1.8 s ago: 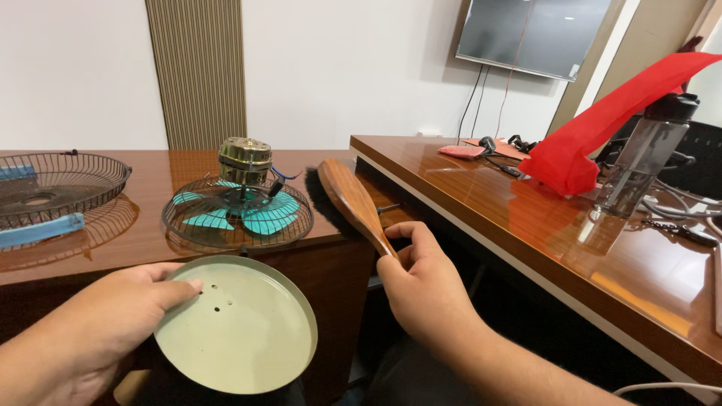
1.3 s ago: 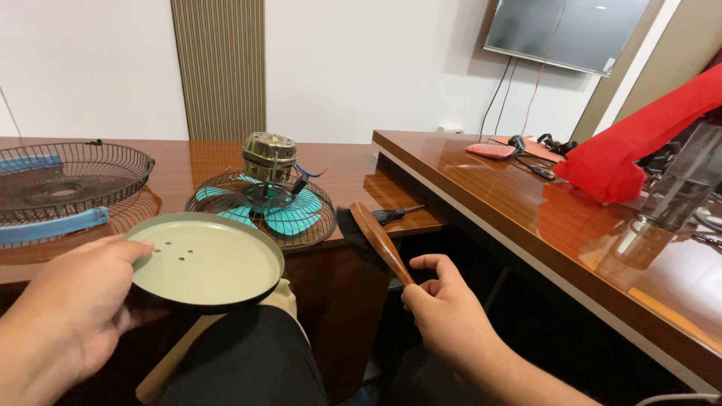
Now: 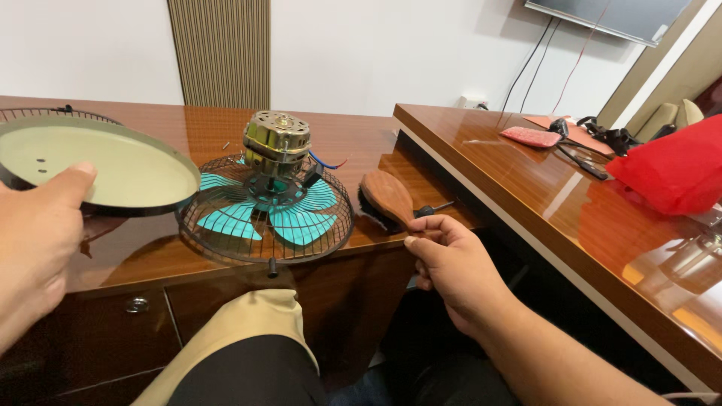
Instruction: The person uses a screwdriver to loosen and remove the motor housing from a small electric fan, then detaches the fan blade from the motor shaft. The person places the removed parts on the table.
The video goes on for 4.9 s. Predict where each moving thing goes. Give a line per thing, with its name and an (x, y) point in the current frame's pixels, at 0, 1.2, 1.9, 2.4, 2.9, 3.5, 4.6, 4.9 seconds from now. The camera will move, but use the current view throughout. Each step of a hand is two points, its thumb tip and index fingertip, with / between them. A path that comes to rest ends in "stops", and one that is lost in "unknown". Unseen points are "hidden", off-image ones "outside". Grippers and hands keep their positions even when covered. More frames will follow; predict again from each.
pale green round metal base plate: (96, 165) (221, 133) (216, 135) stops
wooden brush: (394, 206) (372, 184) stops
black-handled screwdriver: (429, 210) (429, 210) (429, 210) (410, 214) (413, 231) (429, 231) (431, 253) (428, 258)
left hand: (78, 174)/(80, 171) (206, 147)/(181, 119) (180, 188)/(179, 175) (220, 179)/(207, 142) (296, 159)/(261, 97) (302, 133)/(292, 110) (276, 120)/(280, 111) (272, 120)/(269, 113)
right hand: (408, 240)/(410, 229) (374, 228)/(387, 217) (370, 227)/(378, 210) (412, 234)/(398, 196) (407, 239)/(406, 219) (415, 240)/(423, 214) (421, 264)/(429, 236) (419, 268)/(425, 240)

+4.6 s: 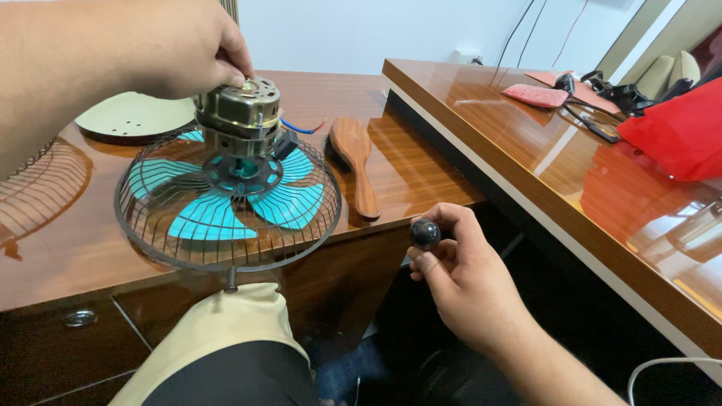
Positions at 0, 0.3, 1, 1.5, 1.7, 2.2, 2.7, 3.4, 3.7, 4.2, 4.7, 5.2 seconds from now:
black-handled screwdriver: (425, 232) (422, 237) (424, 232) (484, 76) (412, 45) (329, 35) (312, 21) outside outside outside outside outside
left hand: (233, 83)/(238, 72) (228, 83)/(225, 74) (228, 80)/(229, 78) (240, 109)/(232, 91) (247, 116)/(221, 77) (257, 127)/(233, 83) (260, 129)/(231, 85) (249, 132)/(198, 78) (248, 136)/(211, 82) (236, 121)/(202, 80) (245, 131)/(209, 86) (241, 132)/(213, 90)
right hand: (416, 253)/(424, 220) (413, 258)/(420, 225) (414, 256)/(423, 220) (523, 75)/(560, 61) (433, 32)/outside (353, 24)/outside (327, 14)/outside outside outside outside outside outside

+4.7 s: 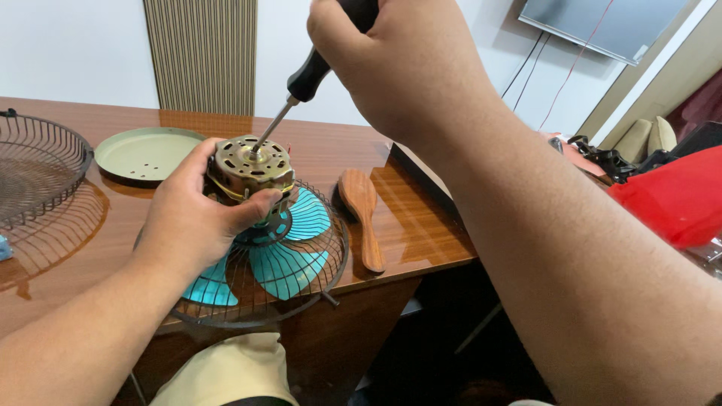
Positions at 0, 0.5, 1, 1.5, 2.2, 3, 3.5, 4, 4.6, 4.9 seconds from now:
black-handled screwdriver: (312, 70) (305, 73) (310, 78) (310, 83) (324, 87) (318, 88) (330, 92) (327, 100) (333, 113) (341, 117)
right hand: (320, 7)/(340, 43) (317, 14)/(338, 54) (315, 18)/(336, 54) (326, 30)/(349, 68) (342, 28)/(356, 65) (359, 34)/(359, 101) (354, 42)/(351, 26) (352, 50)/(346, 41) (354, 91)/(378, 65) (357, 74)/(374, 78)

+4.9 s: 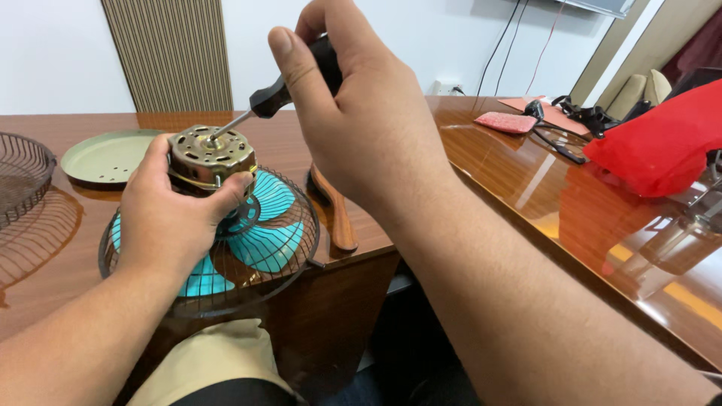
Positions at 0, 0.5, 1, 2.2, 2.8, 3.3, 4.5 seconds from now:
black-handled screwdriver: (276, 95) (268, 72) (261, 69) (276, 101) (295, 100) (300, 94) (295, 103)
left hand: (248, 180)/(201, 156) (248, 178)/(199, 148) (246, 181)/(199, 152) outside/(41, 154) outside outside unknown
right hand: (281, 48)/(307, 52) (277, 42)/outside (276, 34)/outside (284, 72)/(302, 66) (309, 72)/(329, 65) (322, 67)/(340, 61) (308, 80)/(327, 76)

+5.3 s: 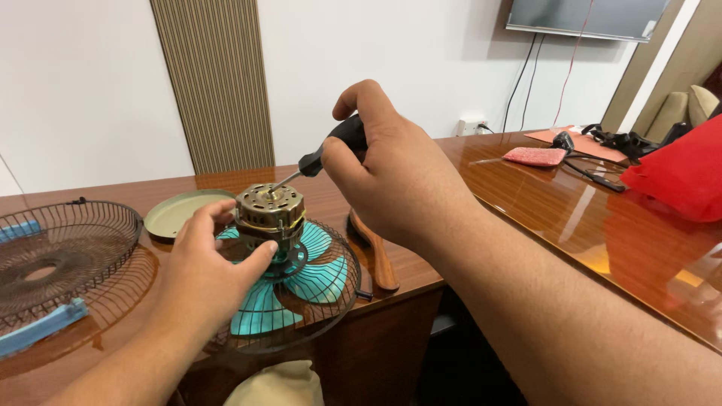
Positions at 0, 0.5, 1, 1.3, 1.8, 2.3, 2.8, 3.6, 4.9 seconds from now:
black-handled screwdriver: (318, 158) (325, 158) (368, 155) (364, 216) (354, 251) (374, 244) (419, 220) (385, 234) (345, 168)
fan motor with teal blades and wire guard: (273, 248) (272, 250) (267, 247) (267, 249) (270, 250) (271, 247) (230, 189) (179, 193) (202, 190)
left hand: (268, 250)/(225, 213) (294, 247)/(239, 196) (283, 247)/(251, 219) (285, 244)/(259, 218) (289, 252)/(260, 219) (285, 242)/(246, 216) (202, 167)/(205, 171) (109, 201)/(197, 193) (179, 168)/(182, 165)
right hand: (333, 142)/(347, 114) (343, 142)/(355, 123) (401, 147)/(409, 141) (377, 218)/(395, 212) (369, 265)/(387, 252) (390, 258)/(405, 250) (436, 232)/(449, 228) (404, 244)/(415, 240) (422, 175)/(386, 185)

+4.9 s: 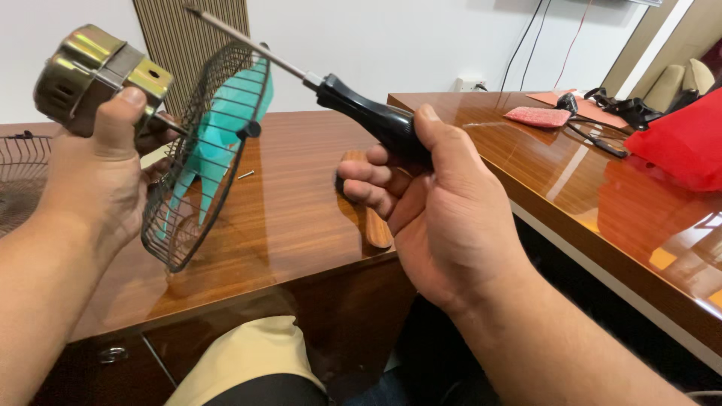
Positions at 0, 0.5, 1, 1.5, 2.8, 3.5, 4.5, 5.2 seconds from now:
black-handled screwdriver: (344, 101) (312, 94) (303, 141) (320, 190) (370, 172) (361, 189) (359, 195) (398, 201)
fan motor with teal blades and wire guard: (173, 126) (158, 124) (206, 147) (224, 196) (228, 204) stops
left hand: (142, 94)/(148, 95) (112, 89)/(176, 103) (197, 115)/(182, 110) (249, 182)/(213, 158) (206, 207)/(176, 137) (232, 202)/(207, 174) (222, 239)/(181, 201) (186, 326)/(201, 217)
right hand: (435, 114)/(391, 126) (362, 93)/(383, 85) (321, 138)/(328, 122) (340, 187)/(346, 173) (420, 165)/(407, 175) (423, 177)/(404, 191) (414, 181)/(400, 192) (435, 199)/(428, 201)

